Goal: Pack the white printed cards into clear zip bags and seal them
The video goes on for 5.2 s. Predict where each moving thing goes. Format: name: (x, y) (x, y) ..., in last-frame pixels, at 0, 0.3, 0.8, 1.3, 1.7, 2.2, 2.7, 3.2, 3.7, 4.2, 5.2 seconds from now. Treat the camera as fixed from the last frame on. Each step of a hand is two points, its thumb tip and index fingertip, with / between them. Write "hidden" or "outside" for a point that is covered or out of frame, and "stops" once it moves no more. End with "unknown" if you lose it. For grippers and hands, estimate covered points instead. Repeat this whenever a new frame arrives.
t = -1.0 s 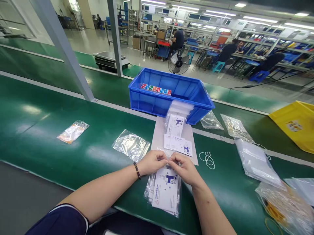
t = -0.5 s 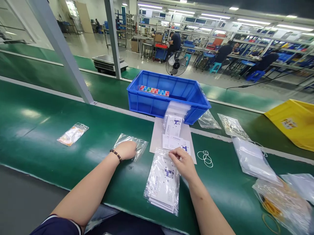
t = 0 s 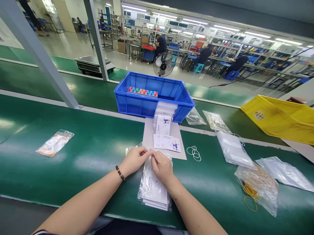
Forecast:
clear zip bag: (135, 156) (133, 156) (135, 160) (139, 168) (150, 180) (152, 185) (144, 186) (155, 180) (155, 181) (151, 182) (156, 181)
white printed card: (167, 143) (167, 143) (167, 143) (167, 143) (167, 143) (166, 142) (163, 158) (155, 186) (155, 186) (151, 187) (156, 188)
left hand: (151, 151)/(144, 159) (149, 151)/(145, 159) (149, 159)/(143, 164) (147, 149)/(145, 153) (145, 161)/(138, 165) (152, 169)/(149, 170) (153, 162)/(151, 166) (154, 161)/(153, 159) (155, 160)/(151, 163) (156, 161)/(151, 163) (141, 146)/(142, 151)
right hand: (153, 156)/(147, 150) (149, 158)/(148, 158) (157, 154)/(155, 160) (154, 158)/(149, 159) (161, 159)/(161, 161) (172, 145)/(180, 146) (174, 148)/(173, 146) (160, 164)/(158, 156) (158, 161)/(160, 162) (156, 162)/(157, 162) (183, 145)/(182, 149)

